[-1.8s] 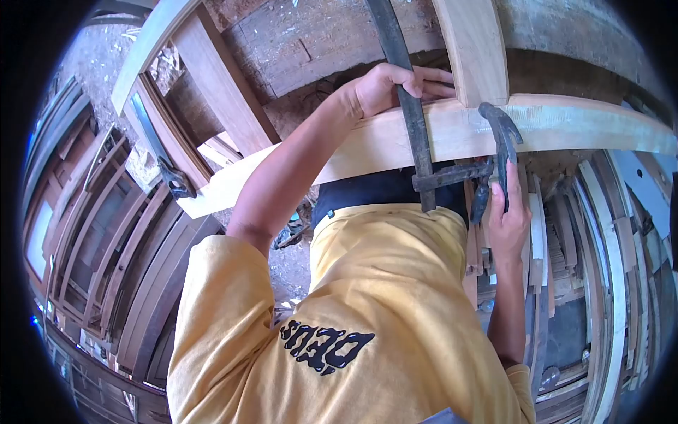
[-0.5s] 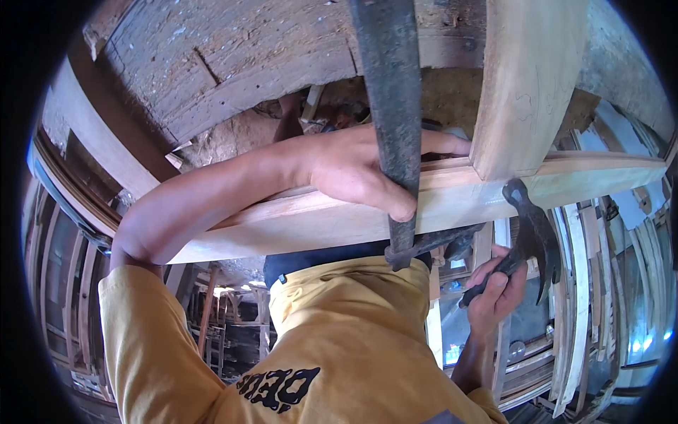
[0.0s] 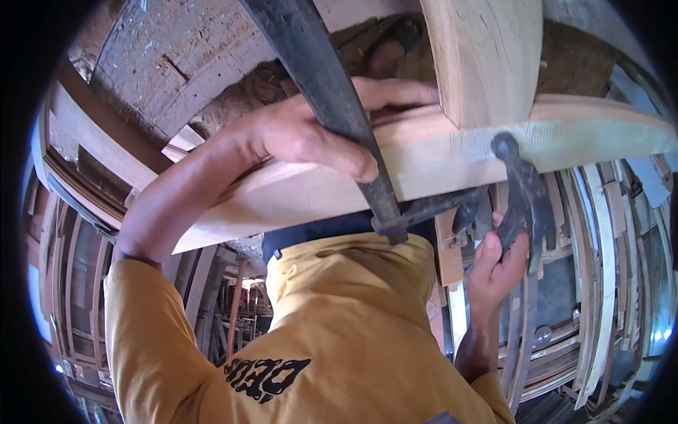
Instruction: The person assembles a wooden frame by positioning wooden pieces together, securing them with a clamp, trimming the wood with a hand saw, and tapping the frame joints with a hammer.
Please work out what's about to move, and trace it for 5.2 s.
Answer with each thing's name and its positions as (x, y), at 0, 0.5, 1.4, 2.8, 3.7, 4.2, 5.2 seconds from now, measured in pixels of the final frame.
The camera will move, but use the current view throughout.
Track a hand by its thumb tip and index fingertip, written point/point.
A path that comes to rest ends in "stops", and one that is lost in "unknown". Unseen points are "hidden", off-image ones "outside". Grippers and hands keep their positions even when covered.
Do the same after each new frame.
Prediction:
claw hammer: (519, 207) (582, 87) (637, 75) (635, 67) stops
hand saw with black handle: (79, 210) (79, 210) (87, 215) (523, 346) (491, 334) (408, 158) (435, 185)
left hand: (368, 179)/(435, 103) (364, 172)/(370, 81) (128, 238)/(122, 240) (290, 125)/(303, 151) (295, 130)/(309, 155) (305, 141)/(319, 162) (294, 130)/(309, 149)
right hand: (490, 232)/(498, 213) (598, 171)/(614, 146) unknown

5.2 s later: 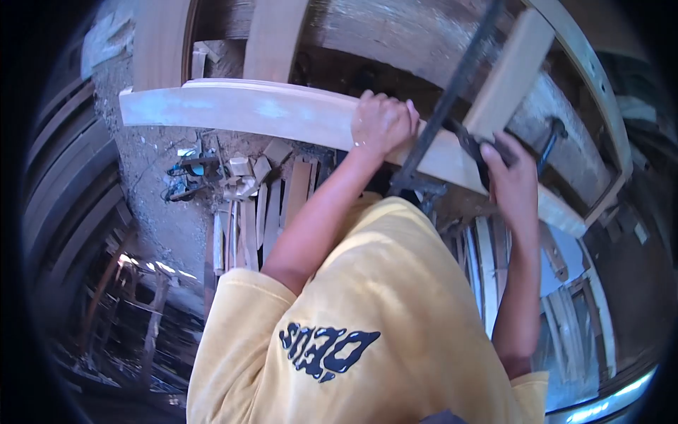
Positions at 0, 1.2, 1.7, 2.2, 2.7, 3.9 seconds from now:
claw hammer: (550, 145) (550, 145) (550, 145) (550, 145) (548, 157) (572, 202)
hand saw with black handle: (471, 143) (602, 256) (595, 215) (581, 178) (562, 170) (631, 215)
left hand: (411, 106)/(397, 118) (535, 285)/(586, 247) (531, 233)/(574, 211) (555, 206)/(555, 183) (540, 213)/(542, 157) (563, 271)/(642, 180)
right hand: (478, 157)/(483, 144) (558, 275)/(558, 281) (565, 240)/(545, 237) (543, 237)/(540, 229) (545, 193)/(549, 190) (572, 280)/(612, 268)

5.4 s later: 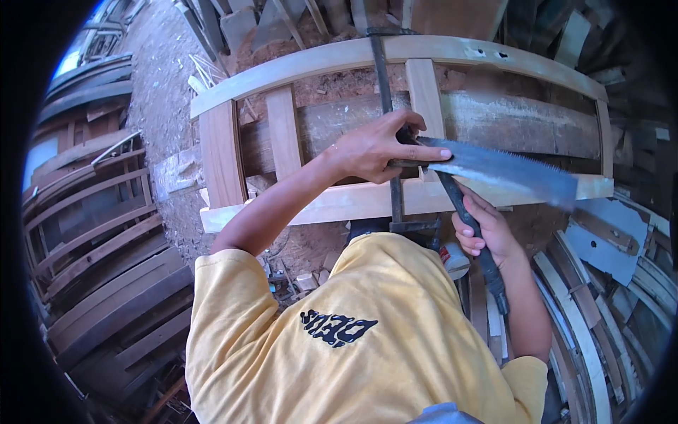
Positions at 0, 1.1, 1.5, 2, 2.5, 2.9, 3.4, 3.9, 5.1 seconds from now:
claw hammer: (464, 212) (509, 171) stops
hand saw with black handle: (466, 161) (408, 133) (408, 137) (429, 142) (446, 197) (495, 191) (515, 208) (470, 207) (407, 177)
left hand: (400, 160)/(447, 156) (370, 86)/(380, 98) (376, 88)/(370, 87) (392, 89)/(388, 89) (380, 170)/(372, 185) (427, 175)/(415, 144) (429, 183)/(407, 151) (402, 162)/(395, 151) (373, 172)/(374, 186)
right hand: (468, 196)/(446, 181) (442, 189)/(431, 162) (442, 197)/(427, 171) (447, 193)/(448, 163) (471, 232)/(475, 212) (514, 234)/(517, 212) (531, 246)/(533, 223) (493, 241)/(495, 217) (416, 172)/(423, 166)

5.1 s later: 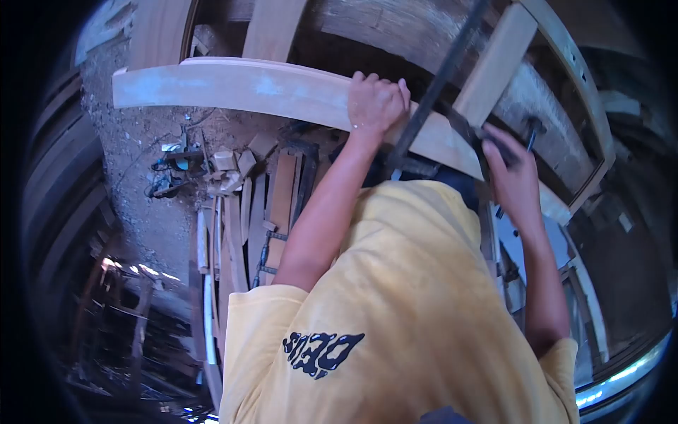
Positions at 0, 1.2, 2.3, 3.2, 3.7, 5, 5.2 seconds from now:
hand saw with black handle: (471, 136) (562, 131) (560, 179) (566, 175) (565, 174) (553, 167) (549, 167)
long metal bar clamp: (443, 76) (443, 76) (443, 76) (429, 106) (415, 96) (451, 81) (451, 81)
left hand: (401, 82)/(389, 98) (401, 82)/(388, 96) (405, 188)/(402, 178) (423, 196)/(425, 181) (404, 184)/(401, 172) (449, 149)/(455, 128) (457, 142)/(474, 122)
right hand: (496, 145)/(496, 136) (580, 175)/(577, 142) (560, 228)/(569, 215) (564, 229)/(575, 216) (564, 229)/(575, 216) (557, 222)/(568, 206) (551, 215)/(561, 199)

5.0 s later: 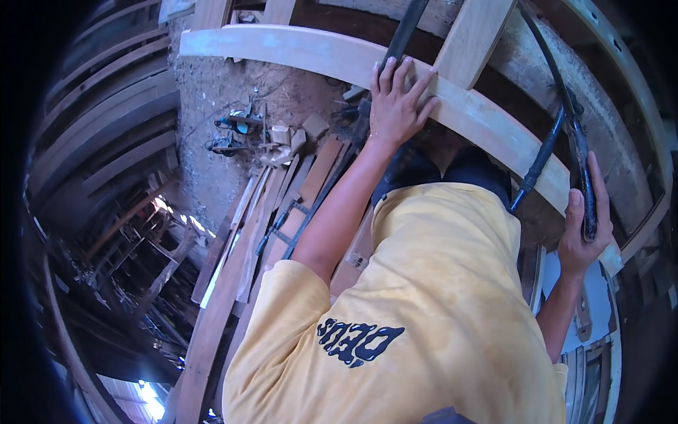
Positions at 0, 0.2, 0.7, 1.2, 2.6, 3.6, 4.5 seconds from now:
claw hammer: (548, 146) (548, 146) (548, 146) (548, 146) (454, 141) (507, 152) (555, 141)
hand saw with black handle: (570, 114) (569, 121) (577, 147) (588, 169) (590, 166) (590, 166) (599, 154)
left hand: (435, 100)/(434, 71) (439, 86)/(448, 57) (444, 74)/(446, 28) (454, 89)/(438, 42) (476, 51)/(444, 56) (469, 79)/(438, 51) (452, 92)/(440, 46)
right hand: (577, 187)/(593, 156) (570, 179)/(584, 154) (562, 178)/(582, 168) (557, 191)/(578, 183) (456, 171)/(459, 179) (492, 182)/(479, 191) (565, 182)/(589, 162)

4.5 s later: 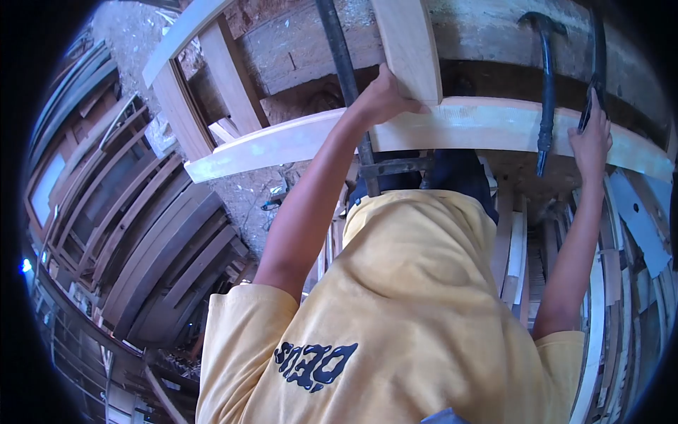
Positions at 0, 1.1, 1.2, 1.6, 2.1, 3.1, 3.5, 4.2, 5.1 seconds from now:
hand saw with black handle: (597, 74) (449, 119) (449, 120) (451, 87) (452, 89) (437, 70) (446, 71) (440, 90) (572, 221)
left hand: (426, 112)/(391, 69) (422, 105)/(399, 81) (422, 105)/(399, 80) (422, 105)/(401, 78) (420, 105)/(400, 80) (419, 106)/(401, 80) (422, 104)/(402, 77) (421, 107)/(402, 78) (422, 86)/(396, 67)
right hand: (582, 127)/(593, 91) (474, 182)/(496, 160) (470, 180)/(489, 160) (468, 134)/(478, 124) (471, 121)/(472, 114) (464, 101)/(468, 92) (466, 72)/(467, 66) (491, 123)/(493, 114) (522, 309)/(563, 287)

